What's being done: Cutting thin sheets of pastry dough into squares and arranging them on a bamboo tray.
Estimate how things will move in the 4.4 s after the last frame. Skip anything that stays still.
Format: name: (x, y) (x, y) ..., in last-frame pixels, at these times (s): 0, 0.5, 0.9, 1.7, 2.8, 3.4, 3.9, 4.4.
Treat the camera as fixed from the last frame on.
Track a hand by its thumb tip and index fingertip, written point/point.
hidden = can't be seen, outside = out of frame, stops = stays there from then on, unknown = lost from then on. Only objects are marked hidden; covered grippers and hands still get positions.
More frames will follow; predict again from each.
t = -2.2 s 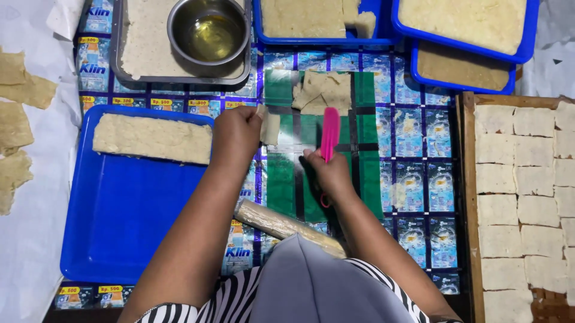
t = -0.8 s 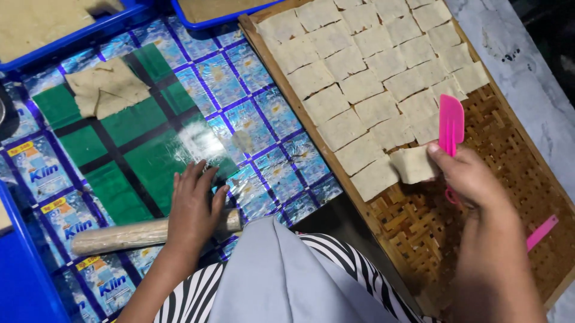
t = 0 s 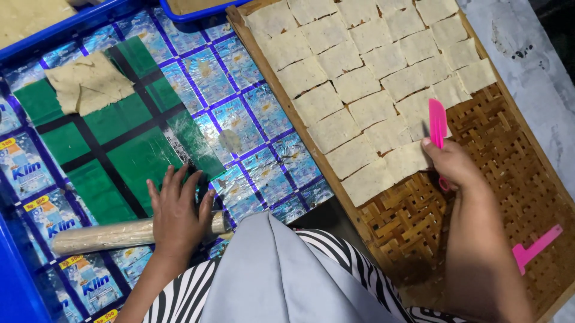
pink plastic spatula: (438, 133) (443, 129) (388, 142) (230, 136) stops
wooden rolling pin: (139, 232) (140, 233) (139, 237) (155, 192) (115, 106) (112, 103) (103, 97) (105, 116)
thin rectangular dough piece: (406, 161) (408, 162) (396, 169) (351, 194) hidden hidden hidden hidden
ragged sheet of pastry dough: (88, 83) (88, 83) (88, 83) (88, 83) (85, 81) (84, 83) (77, 75) (73, 91)
left hand: (212, 192)/(198, 173) (211, 194)/(198, 175) (205, 220)/(182, 187) (120, 225)/(93, 204) (30, 103)/(33, 109) (28, 105)/outside (20, 97)/outside (40, 122)/(8, 100)
right hand: (426, 143)/(424, 156) (436, 142)/(430, 143) (379, 158)/(366, 128) (167, 179)/(175, 165) (131, 68)/(148, 71) (133, 63)/(123, 37) (115, 53)/(120, 19) (118, 84)/(115, 50)

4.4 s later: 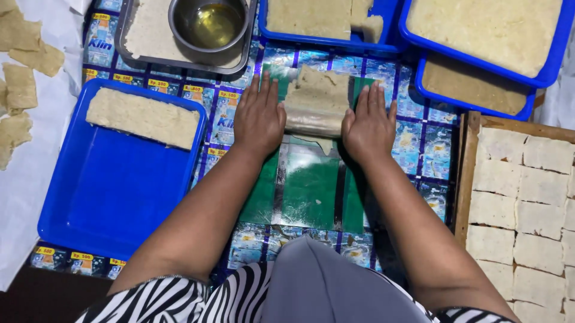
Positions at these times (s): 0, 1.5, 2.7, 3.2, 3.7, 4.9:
wooden rolling pin: (313, 122) (319, 109) (317, 131) (314, 149) (329, 107) (325, 128)
ragged sheet of pastry dough: (318, 99) (316, 98) (316, 109) (316, 112) (318, 124) (318, 109)
left hand: (282, 105)/(275, 79) (299, 102)/(287, 87) (284, 103)/(280, 76) (290, 150)/(279, 122) (299, 118)/(300, 87) (289, 95)/(287, 58)
right hand: (349, 111)/(366, 87) (358, 99)/(365, 106) (350, 104)/(362, 75) (334, 155)/(358, 123) (358, 124)/(364, 92) (362, 100)/(373, 82)

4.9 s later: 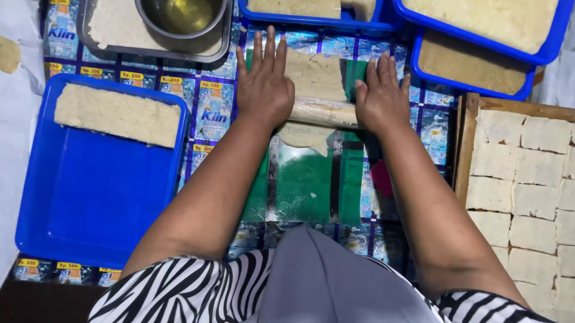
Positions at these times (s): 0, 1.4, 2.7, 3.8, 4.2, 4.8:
wooden rolling pin: (322, 113) (305, 110) (306, 110) (301, 109) (304, 106) (297, 122)
left hand: (282, 79)/(279, 37) (280, 65)/(273, 66) (277, 73)/(264, 43) (276, 100)/(267, 68) (281, 89)/(269, 59) (274, 131)/(268, 99)
right hand: (360, 82)/(373, 61) (337, 83)/(350, 91) (338, 81)/(357, 55) (327, 99)/(346, 66) (330, 85)/(345, 56) (320, 132)/(341, 99)

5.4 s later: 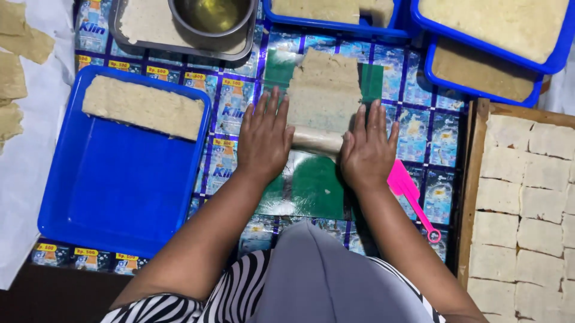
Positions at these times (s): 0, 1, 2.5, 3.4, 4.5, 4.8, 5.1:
pink plastic spatula: (411, 196) (401, 169) (355, 137) (335, 137) (372, 100) (372, 108) (368, 109)
wooden rolling pin: (316, 141) (313, 207) (310, 205) (308, 206) (305, 208) (309, 207) (311, 208)
left hand: (293, 128)/(286, 98) (271, 201)/(279, 185) (268, 199)/(277, 183) (270, 199)/(275, 184) (270, 200)/(275, 185) (273, 201)/(277, 185) (275, 201)/(279, 185)
right hand: (347, 132)/(360, 105) (415, 171)/(410, 155) (365, 136)/(367, 134) (349, 137)/(349, 134) (387, 102)/(390, 100) (385, 111)/(388, 108) (380, 112)/(383, 109)

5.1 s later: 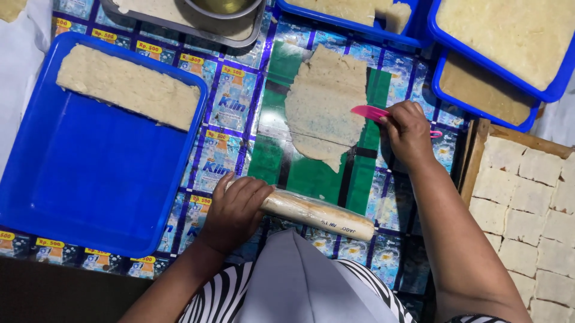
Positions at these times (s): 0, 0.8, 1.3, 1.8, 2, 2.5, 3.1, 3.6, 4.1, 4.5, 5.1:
pink plastic spatula: (376, 115) (365, 111) (345, 105) (318, 98) (296, 94) (366, 148) (351, 150) (356, 125) (314, 140) (299, 144) (300, 131)
wooden rolling pin: (305, 211) (308, 212) (306, 212) (304, 212) (304, 212) (270, 214) (288, 223) (285, 221) (271, 223) (264, 220) (262, 218)
left hand: (268, 201)/(274, 185) (262, 201)/(274, 186) (261, 201)/(273, 187) (259, 202)/(272, 187) (258, 203)/(272, 187) (271, 220)/(266, 195) (269, 212)/(264, 197) (268, 208)/(263, 199) (267, 212)/(260, 201) (262, 211)/(258, 200) (261, 208)/(256, 199)
right hand: (380, 117)/(383, 114) (370, 112)/(374, 111) (351, 107)/(353, 103) (323, 101)/(326, 97) (303, 100)/(304, 94) (362, 148)/(371, 156) (347, 155)/(355, 160) (352, 130)/(360, 135) (311, 145)/(319, 151) (298, 149)/(304, 156) (298, 137)/(306, 142)

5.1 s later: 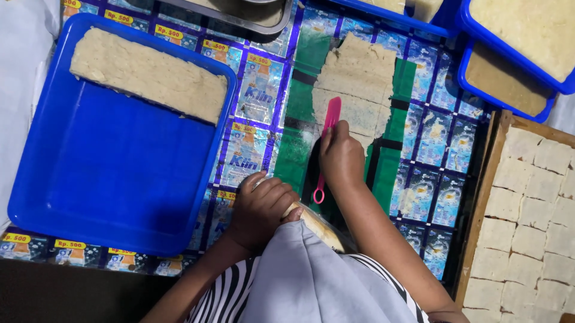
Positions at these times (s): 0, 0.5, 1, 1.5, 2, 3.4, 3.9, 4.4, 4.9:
pink plastic spatula: (330, 126) (331, 122) (392, 164) (347, 148) (422, 34) (409, 155) (406, 105) (326, 163) (325, 131)
wooden rolling pin: (304, 216) (307, 218) (323, 232) (321, 233) (320, 227) (324, 225) (324, 227) (318, 225) (316, 223)
rounded dough trimming: hidden hidden (353, 147) (331, 146) (368, 42) stops
small dough trimming: hidden hidden hidden (383, 112) (383, 112) (383, 112) (392, 79) (396, 86) (396, 86)
right hand: (329, 132)/(335, 137) (328, 132)/(335, 135) (404, 166)/(405, 177) (348, 148)/(354, 156) (442, 45)/(442, 39) (412, 149)/(405, 155) (409, 103)/(403, 105) (329, 160)/(324, 164) (329, 123)/(324, 131)

